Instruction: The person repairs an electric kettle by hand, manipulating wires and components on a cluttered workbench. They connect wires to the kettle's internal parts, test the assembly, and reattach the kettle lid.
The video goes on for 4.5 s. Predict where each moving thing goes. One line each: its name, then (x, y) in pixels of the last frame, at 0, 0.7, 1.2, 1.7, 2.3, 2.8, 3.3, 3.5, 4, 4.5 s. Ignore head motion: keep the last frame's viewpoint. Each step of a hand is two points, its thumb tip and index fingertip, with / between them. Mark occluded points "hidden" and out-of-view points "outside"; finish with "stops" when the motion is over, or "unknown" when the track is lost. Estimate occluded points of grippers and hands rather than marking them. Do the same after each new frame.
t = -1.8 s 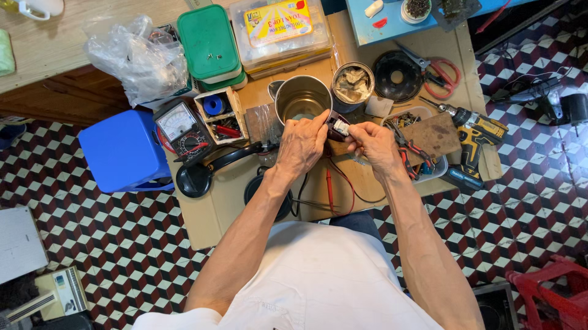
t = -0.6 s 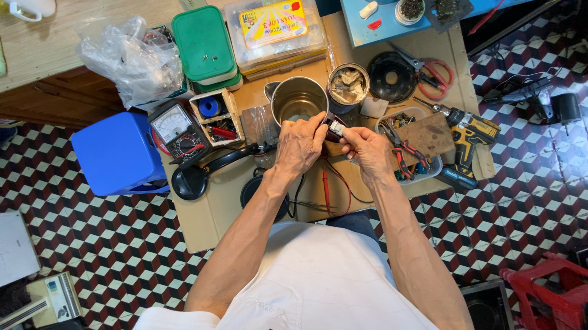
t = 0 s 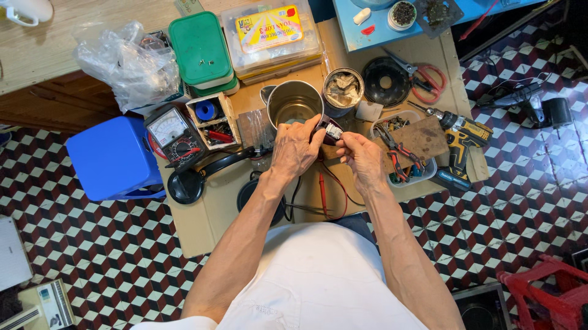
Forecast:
left hand: (322, 133)/(318, 117) (338, 132)/(321, 120) (337, 129)/(322, 126) (323, 126)/(320, 116) (323, 124)/(318, 113) (325, 121)/(319, 108) (325, 122)/(322, 112) (327, 122)/(321, 112) (333, 143)/(320, 110) (336, 134)/(317, 118)
right hand: (347, 136)/(342, 135) (348, 143)/(341, 133) (347, 144)/(339, 133) (344, 135)/(341, 134) (336, 128)/(337, 133) (337, 124)/(338, 130) (339, 126)/(339, 131) (338, 126)/(339, 132) (343, 125)/(340, 133) (347, 137)/(337, 132)

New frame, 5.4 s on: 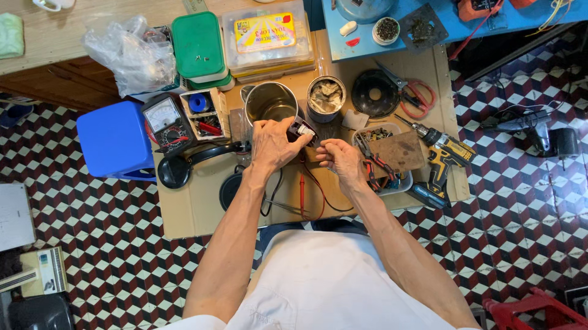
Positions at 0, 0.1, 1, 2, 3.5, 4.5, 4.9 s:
maroon steel electric kettle: (276, 115) (276, 113) (286, 112) (290, 111) (263, 96) (264, 116) (267, 107)
left hand: (310, 138)/(294, 119) (309, 138)/(294, 120) (321, 132)/(305, 116) (324, 127)/(305, 118) (291, 109)/(277, 105) (266, 100)/(268, 94) (299, 117)/(281, 98)
right hand: (329, 143)/(322, 143) (327, 141)/(320, 143) (320, 149)/(317, 135) (322, 148)/(321, 131) (294, 136)/(297, 118) (284, 133)/(294, 118) (306, 134)/(310, 115)

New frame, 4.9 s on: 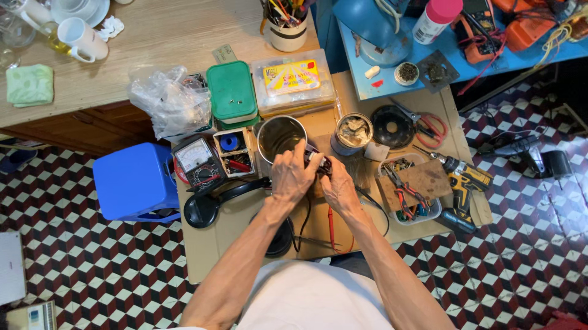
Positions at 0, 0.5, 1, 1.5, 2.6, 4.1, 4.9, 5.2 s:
maroon steel electric kettle: (288, 149) (293, 155) (293, 153) (295, 151) (305, 155) (294, 153) stops
small metal screw: (238, 101) (238, 101) (238, 101) (238, 101) (228, 103) (308, 127) (394, 212) (371, 197)
left hand: (321, 158)/(302, 141) (330, 160)/(309, 146) (334, 156)/(313, 145) (333, 154)/(315, 158) (341, 156)/(323, 158) (327, 156)/(306, 157) (316, 157)/(297, 145) (372, 204)/(370, 193)
right hand: (325, 173)/(327, 155) (335, 178)/(329, 160) (343, 138)/(335, 137) (238, 104)/(237, 98) (229, 104)/(225, 98) (310, 131)/(309, 127) (408, 202)/(404, 199) (382, 199)/(376, 201)

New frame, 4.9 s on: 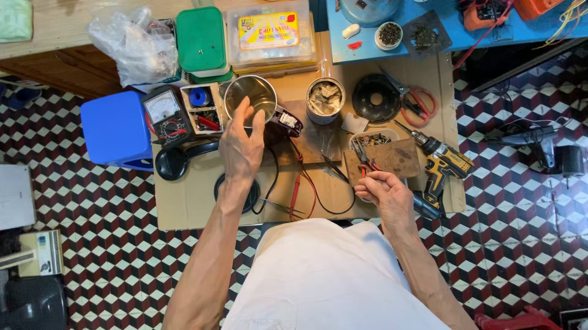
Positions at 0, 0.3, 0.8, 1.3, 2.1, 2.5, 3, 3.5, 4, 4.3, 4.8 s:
yellow and black cordless drill: (443, 161) (443, 161) (443, 161) (458, 159) (433, 155) (439, 156) stops
small metal screw: (356, 188) (328, 167) (350, 161) (339, 134) (299, 146) (253, 147) (203, 80) (212, 61) hidden hidden hidden
left hand: (267, 116)/(251, 99) (322, 175)/(326, 164) (341, 174)/(345, 166) (331, 136)/(338, 139) (293, 156)/(297, 151) (251, 155)/(259, 156) (189, 80)/(194, 81) (205, 60)/(202, 57) (199, 63)/(191, 53) (200, 57)/(196, 55) (206, 55)/(200, 50)
right hand: (370, 179)/(369, 175) (337, 171)/(331, 172) (357, 166)/(351, 176) (460, 175)/(452, 175) (416, 161)/(419, 161) (440, 160)/(460, 157) (287, 133)/(299, 107) (293, 136)/(310, 116) (306, 146)/(323, 127) (311, 148)/(328, 129) (309, 150)/(326, 131)

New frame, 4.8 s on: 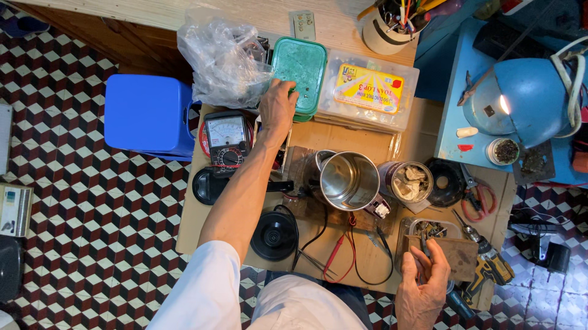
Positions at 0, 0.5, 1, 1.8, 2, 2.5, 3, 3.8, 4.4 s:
left hand: (297, 94)/(293, 86) (290, 86)/(283, 86) (297, 102)/(295, 82) (291, 96)/(289, 90) (294, 96)/(290, 88) (300, 98)/(296, 93) (311, 106)/(310, 88) (299, 99)/(297, 90) (318, 72)/(316, 70)
right hand: (408, 257)/(429, 242) (407, 259)/(428, 244) (398, 252)/(416, 236) (393, 251)/(410, 235) (392, 251)/(410, 235) (393, 255)/(410, 240) (392, 253)/(408, 237) (390, 255)/(406, 240) (422, 272)/(442, 259)

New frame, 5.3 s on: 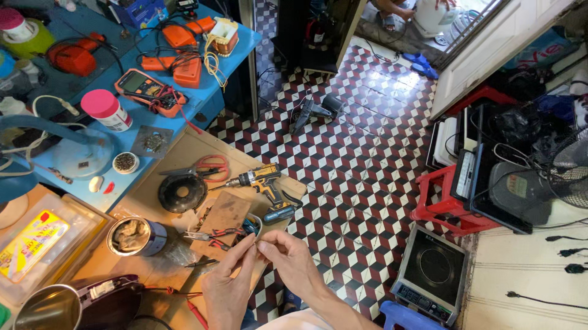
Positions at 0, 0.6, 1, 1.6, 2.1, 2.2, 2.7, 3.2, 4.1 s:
small metal screw: (256, 238) (256, 237) (237, 249) (235, 248) (245, 241) (246, 241) (251, 241) (253, 241) (253, 245)
left hand: (254, 252)/(248, 237) (253, 253)/(249, 234) (232, 256)/(229, 238) (234, 256)/(225, 237) (243, 254)/(233, 235) (245, 251)/(232, 232) (246, 252)/(239, 232) (251, 249)/(240, 228) (249, 260)/(246, 247)
right hand: (263, 245)/(258, 245) (260, 245)/(264, 243) (240, 257)/(244, 253) (240, 253)/(243, 250) (252, 243)/(249, 249) (251, 246)/(250, 247) (259, 242)/(255, 251) (257, 249)/(261, 242) (260, 249)/(259, 254)

